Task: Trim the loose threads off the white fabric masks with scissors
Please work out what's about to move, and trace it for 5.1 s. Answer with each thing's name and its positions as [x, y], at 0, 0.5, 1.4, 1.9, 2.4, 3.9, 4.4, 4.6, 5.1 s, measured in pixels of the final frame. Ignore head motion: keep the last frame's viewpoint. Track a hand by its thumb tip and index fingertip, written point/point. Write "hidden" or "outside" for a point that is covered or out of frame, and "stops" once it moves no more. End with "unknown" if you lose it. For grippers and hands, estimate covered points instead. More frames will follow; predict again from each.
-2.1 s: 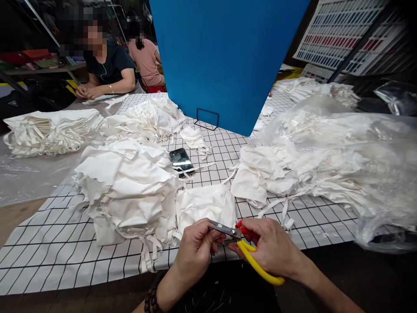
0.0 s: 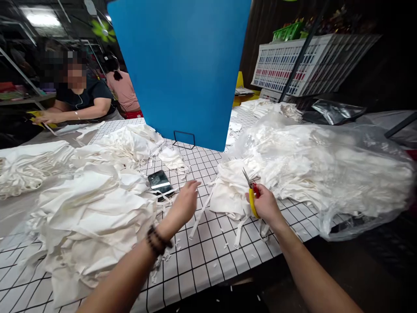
scissors with red and yellow handles: [251, 192] [256, 197] [230, 149] [237, 205] [235, 227] [232, 250] [233, 252] [232, 252] [223, 209]
white fabric mask: [228, 198] [230, 196] [214, 170] [216, 201] [216, 202] [216, 207] [217, 207] [217, 207] [211, 222]
left hand: [198, 193]/[202, 185] [215, 187]/[212, 193] [185, 180]/[182, 184] [212, 225]/[226, 227] [212, 227]/[217, 231] [205, 240]/[211, 251] [205, 239]/[211, 252] [205, 240]/[211, 253] [218, 272]/[224, 286]
right hand: [246, 193]/[247, 187] [250, 193]/[253, 190] [223, 157]/[228, 150] [231, 206]/[233, 199] [224, 237]/[221, 218] [220, 264]/[234, 248] [220, 265]/[237, 253] [218, 263]/[236, 255] [210, 217]/[217, 208]

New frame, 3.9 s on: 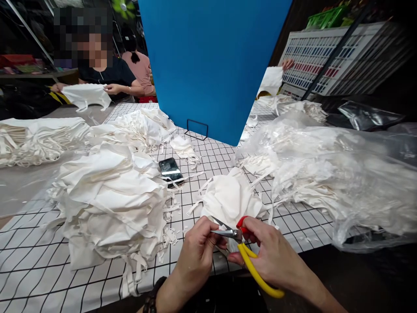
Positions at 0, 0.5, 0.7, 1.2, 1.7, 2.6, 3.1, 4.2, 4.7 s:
scissors with red and yellow handles: [244, 244] [244, 246] [243, 246] [235, 203] [257, 131] [226, 213] [240, 200] [204, 198] [243, 194]
white fabric mask: [229, 200] [231, 200] [231, 200] [221, 214] [209, 181] [195, 208] [193, 200] [178, 202] [187, 187]
left hand: [218, 230]/[224, 242] [218, 230]/[224, 243] [219, 231]/[224, 244] [230, 263]/[234, 277] [177, 228]/[182, 239] [207, 233]/[209, 242] [220, 203]/[228, 207] [211, 217]/[218, 226] [197, 190]/[205, 196]
right hand: [231, 256]/[246, 242] [231, 257]/[248, 248] [229, 255]/[247, 250] [221, 209]/[228, 201] [236, 142]/[246, 140] [220, 225]/[223, 213] [222, 209]/[234, 205] [197, 209]/[198, 201] [225, 203]/[226, 196]

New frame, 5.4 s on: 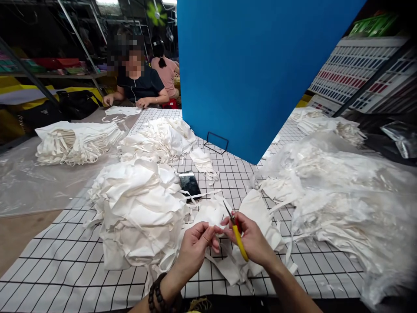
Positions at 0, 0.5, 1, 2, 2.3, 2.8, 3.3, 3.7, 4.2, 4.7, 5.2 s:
scissors with red and yellow handles: [235, 229] [240, 247] [241, 250] [231, 251] [222, 256] [248, 262] [252, 252] [262, 255] [261, 258] [258, 259] [257, 262]
white fabric mask: [208, 214] [212, 215] [212, 215] [200, 216] [183, 218] [201, 223] stops
white fabric mask: [255, 213] [255, 213] [255, 213] [255, 213] [255, 213] [259, 219] [262, 219] [262, 220] [261, 218] stops
left hand: [215, 227]/[220, 233] [219, 236]/[223, 247] [220, 239]/[224, 250] [174, 192]/[178, 195] [148, 218]/[138, 220] [233, 235]/[233, 252] [244, 245]/[240, 250] [235, 232]/[237, 243] [235, 234]/[239, 237] [233, 240]/[239, 245] [234, 241]/[239, 250]
right hand: [223, 232]/[230, 228] [230, 261]/[240, 246] [231, 259]/[242, 252] [228, 261]/[229, 248] [225, 264]/[222, 255] [253, 254]/[248, 256] [247, 244]/[250, 244] [250, 261]/[258, 255] [248, 263]/[260, 256] [250, 262]/[259, 255] [246, 266]/[258, 262]

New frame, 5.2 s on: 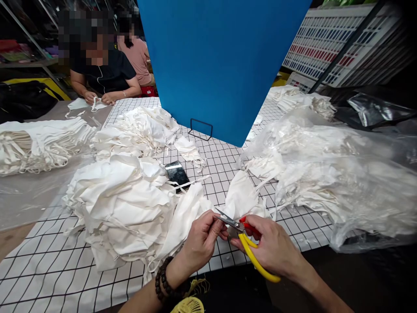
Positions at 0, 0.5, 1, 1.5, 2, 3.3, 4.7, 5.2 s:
scissors with red and yellow handles: [245, 235] [244, 235] [250, 193] [242, 186] [238, 222] [232, 189] [245, 232] [241, 233]
white fabric mask: [242, 196] [241, 196] [236, 211] [215, 205] [210, 207] [206, 204] stops
left hand: [222, 221]/[227, 228] [222, 224]/[227, 233] [213, 224]/[217, 232] [189, 215]/[194, 218] [204, 224]/[205, 231] [222, 221]/[220, 223] [220, 218]/[225, 223] [220, 222]/[225, 228]
right hand: [236, 240]/[246, 235] [234, 240]/[246, 238] [242, 200]/[241, 197] [240, 193]/[239, 187] [242, 219]/[240, 222] [234, 193]/[234, 189] [239, 242]/[249, 229] [236, 238]/[245, 231]

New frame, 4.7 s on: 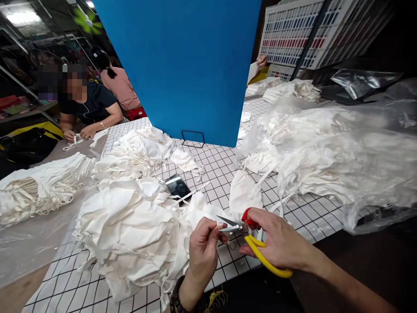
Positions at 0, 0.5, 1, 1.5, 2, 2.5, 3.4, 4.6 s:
scissors with red and yellow handles: [249, 234] [245, 236] [245, 237] [254, 229] [246, 237] [246, 238] [256, 225] [238, 245]
white fabric mask: [207, 213] [206, 213] [205, 212] [207, 214] [208, 213] [208, 213] [216, 219] [115, 208]
white fabric mask: [245, 191] [245, 191] [245, 191] [245, 191] [245, 191] [245, 191] [245, 191] [241, 220]
left hand: [220, 226]/[226, 229] [221, 229]/[228, 234] [222, 230]/[228, 241] [219, 226]/[224, 236] [222, 228]/[227, 236] [223, 230]/[228, 239] [211, 226]/[200, 209] [232, 215]/[233, 223]
right hand: [245, 246]/[253, 231] [242, 242]/[249, 233] [243, 243]/[252, 237] [243, 241]/[255, 237] [238, 255]/[248, 238] [239, 251]/[251, 240] [245, 232]/[258, 232] [240, 245]/[238, 238]

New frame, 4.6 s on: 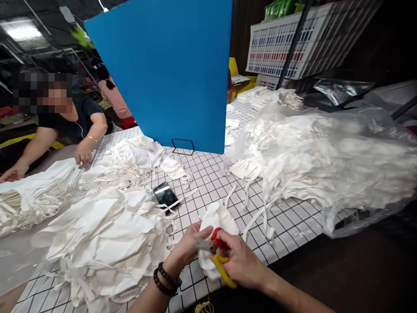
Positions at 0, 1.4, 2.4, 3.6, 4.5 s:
scissors with red and yellow handles: [216, 254] [255, 189] [286, 188] [262, 227] [239, 217]
white fabric mask: [218, 228] [182, 216] [206, 239] [214, 201] [205, 207]
left hand: [213, 223]/[215, 231] [178, 199]/[185, 218] [199, 234]/[203, 228] [239, 226]/[242, 232] [215, 230]/[221, 236]
right hand: [219, 253]/[218, 247] [238, 194]/[246, 194] [263, 187]/[272, 187] [248, 232]/[253, 227] [224, 219]/[235, 220]

